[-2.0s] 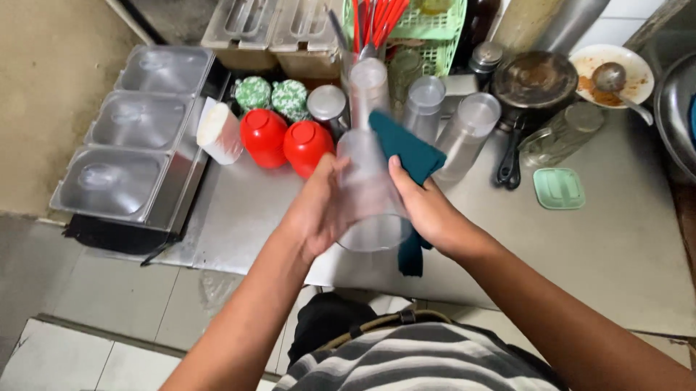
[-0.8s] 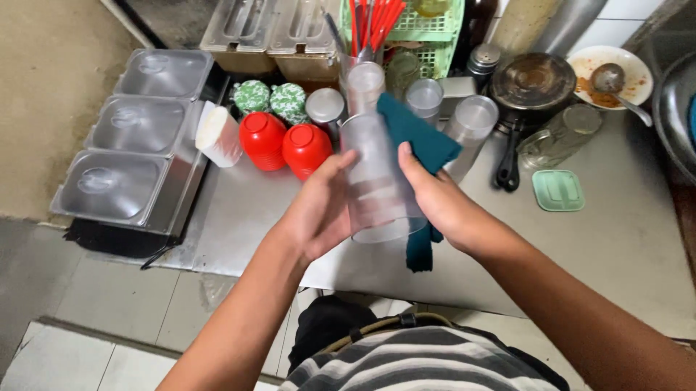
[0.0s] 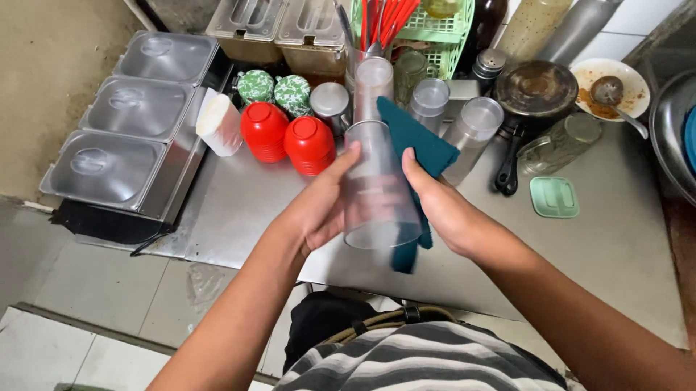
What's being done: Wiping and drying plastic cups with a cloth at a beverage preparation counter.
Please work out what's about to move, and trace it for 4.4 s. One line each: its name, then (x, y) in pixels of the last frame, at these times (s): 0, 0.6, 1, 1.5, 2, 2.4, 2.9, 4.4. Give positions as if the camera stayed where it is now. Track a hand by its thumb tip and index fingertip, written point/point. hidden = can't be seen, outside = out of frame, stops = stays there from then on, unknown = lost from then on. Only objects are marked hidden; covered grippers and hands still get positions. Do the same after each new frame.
dark teal cloth: (419, 150) (389, 159) (398, 150) (381, 166) (383, 181) (388, 161) (349, 192) (342, 232)
clear plastic cup: (376, 185) (364, 188) (368, 174) (339, 148) (342, 150) (348, 156) (324, 177) (304, 163)
left hand: (350, 145)/(375, 159) (358, 165)/(377, 167) (344, 127)/(377, 148) (331, 118)/(374, 124) (334, 125)/(374, 132) (339, 127)/(375, 135) (312, 156)/(348, 163) (294, 148)/(304, 163)
right hand: (404, 154)/(371, 169) (382, 173)/(369, 168) (393, 160)/(387, 172) (361, 204)/(363, 166) (370, 164)/(369, 153) (379, 181)/(377, 148) (343, 230)/(333, 209) (310, 191)/(299, 185)

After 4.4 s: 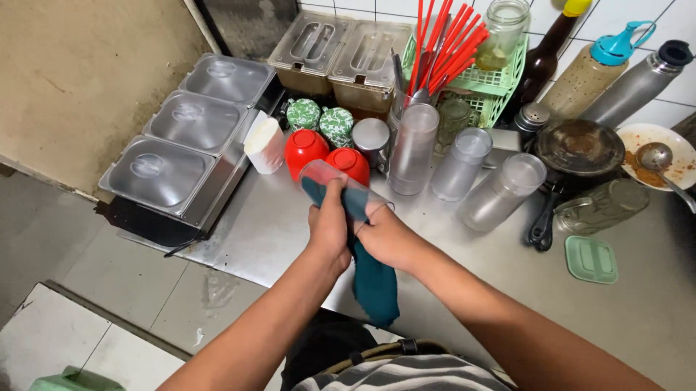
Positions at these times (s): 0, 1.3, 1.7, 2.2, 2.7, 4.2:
dark teal cloth: (372, 266) (426, 216) (421, 257) (418, 231) (364, 189) (334, 221)
clear plastic cup: (344, 193) (343, 205) (335, 215) (387, 225) (338, 205) (303, 221)
left hand: (338, 179)/(343, 193) (340, 179)/(368, 188) (339, 191)/(338, 201) (402, 244)/(388, 199) (328, 245)/(330, 191) (293, 259)/(307, 208)
right hand: (346, 221)/(336, 214) (395, 255)/(364, 229) (438, 223)/(427, 210) (426, 174)/(395, 180) (357, 184)/(349, 193) (334, 193)/(325, 199)

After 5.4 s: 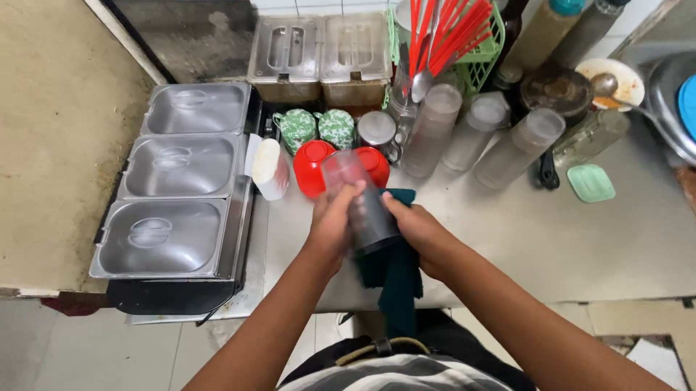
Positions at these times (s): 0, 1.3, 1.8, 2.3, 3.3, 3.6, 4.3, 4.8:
dark teal cloth: (396, 263) (556, 241) (566, 250) (570, 228) (548, 206) (545, 237) (557, 232) (624, 206)
clear plastic cup: (359, 202) (480, 103) (487, 117) stops
clear plastic cup: (526, 142) (526, 142) (526, 142) (490, 176) (452, 209) (497, 197) (507, 201) (384, 249)
stack of clear plastic cups: (497, 172) (497, 172) (497, 172) (526, 186) (516, 172) (520, 209) (554, 197) (583, 166)
left hand: (356, 185)/(357, 191) (512, 113)/(483, 70) (569, 152)/(540, 92) (494, 171)/(453, 154) (434, 204)/(449, 227) (504, 185)/(466, 173) (522, 201)/(475, 183) (377, 221)/(347, 229)
right hand: (386, 195)/(370, 217) (549, 204)/(537, 223) (556, 213)/(544, 222) (572, 177)/(546, 187) (520, 194)/(528, 194) (533, 191)/(527, 197) (546, 186)/(540, 192) (616, 156)/(602, 166)

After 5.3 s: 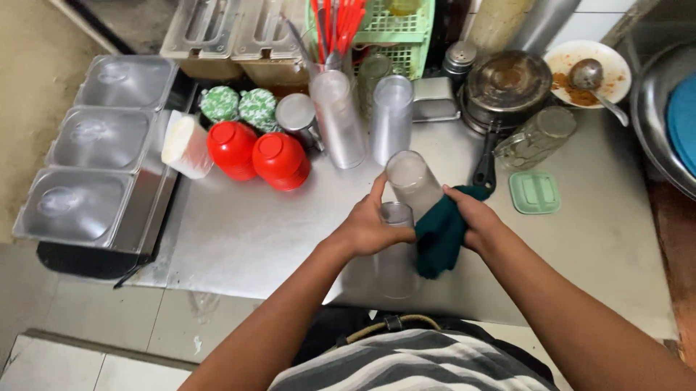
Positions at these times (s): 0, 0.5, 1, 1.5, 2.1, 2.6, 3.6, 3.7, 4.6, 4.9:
dark teal cloth: (440, 230) (439, 238) (427, 215) (408, 211) (306, 183) (277, 202) (284, 201) (304, 185) (319, 174) (281, 199)
clear plastic cup: (396, 250) (401, 227) (347, 231) (308, 216) (274, 211) (250, 207) (253, 225) (258, 224) (286, 219) (271, 224)
stack of clear plastic cups: (416, 185) (423, 144) stops
left hand: (413, 236)/(389, 170) (415, 230)/(398, 166) (331, 182)/(353, 189) (290, 173)/(324, 186) (281, 176)/(315, 187) (246, 174)/(288, 182) (248, 191)/(279, 194) (246, 193)/(290, 206) (276, 185)/(313, 206) (269, 184)/(297, 195)
right hand: (445, 186)/(436, 196) (454, 194)/(435, 202) (445, 177)/(433, 182) (396, 173)/(397, 177) (288, 196)/(293, 191) (256, 218)/(276, 197) (270, 217)/(279, 219) (288, 185)/(286, 193) (316, 172)/(302, 178) (267, 213)/(289, 182)

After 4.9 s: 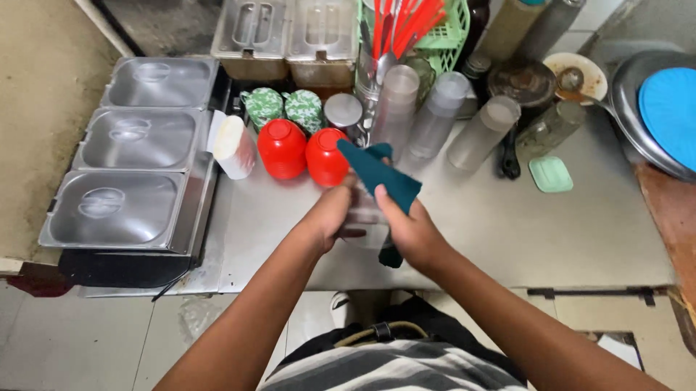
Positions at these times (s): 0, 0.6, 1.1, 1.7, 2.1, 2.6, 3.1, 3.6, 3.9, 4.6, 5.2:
dark teal cloth: (384, 179) (405, 164) (380, 182) (405, 166) (397, 169) (391, 180) (388, 196) (386, 182) (416, 161) (440, 134) (448, 122)
clear plastic cup: (364, 206) (371, 194) (356, 206) (374, 208) (368, 203) (363, 201) (358, 202) (367, 196) (383, 175) (415, 175) (401, 166)
left hand: (348, 173)/(366, 186) (348, 159)/(377, 185) (349, 166)/(364, 181) (373, 186)/(381, 195) (370, 184)/(375, 194) (360, 183)/(357, 190) (367, 174)/(364, 184) (353, 163)/(365, 178) (393, 161)/(395, 167) (390, 151)/(413, 163) (385, 120)/(399, 133)
right hand: (381, 189)/(382, 167) (404, 157)/(369, 171) (380, 189)/(367, 194) (409, 170)/(377, 184) (397, 171)/(381, 185) (383, 184)/(372, 187) (378, 212)/(378, 187) (387, 208)/(398, 177) (416, 160)/(398, 162) (443, 128)/(408, 146) (447, 138)/(426, 153)

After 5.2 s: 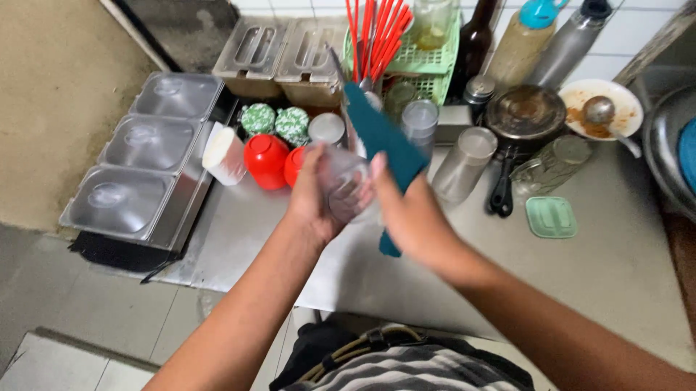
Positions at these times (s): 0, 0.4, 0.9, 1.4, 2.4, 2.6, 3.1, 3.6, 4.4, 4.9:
dark teal cloth: (386, 147) (359, 203) (358, 201) (386, 195) (366, 246) (380, 228) (398, 173) (374, 215) (391, 207) (392, 200)
clear plastic cup: (348, 187) (325, 152) (331, 165) (347, 157) (341, 172) (347, 167) (333, 186) (330, 174) (340, 183) (344, 189)
left hand: (326, 141)/(354, 154) (323, 135)/(354, 155) (322, 149)/(351, 159) (337, 158)/(360, 169) (336, 172)/(384, 181) (335, 167)/(378, 182) (330, 165)/(353, 175) (341, 170)/(372, 175) (344, 173)/(355, 177) (344, 171)/(356, 175)
right hand: (378, 164)/(368, 176) (349, 224)/(348, 202) (363, 241)/(343, 219) (381, 238)/(360, 216) (373, 201)/(358, 196) (380, 190)/(368, 185) (407, 172)/(409, 187) (362, 177)/(357, 181) (381, 191)/(383, 192) (378, 200)/(382, 203)

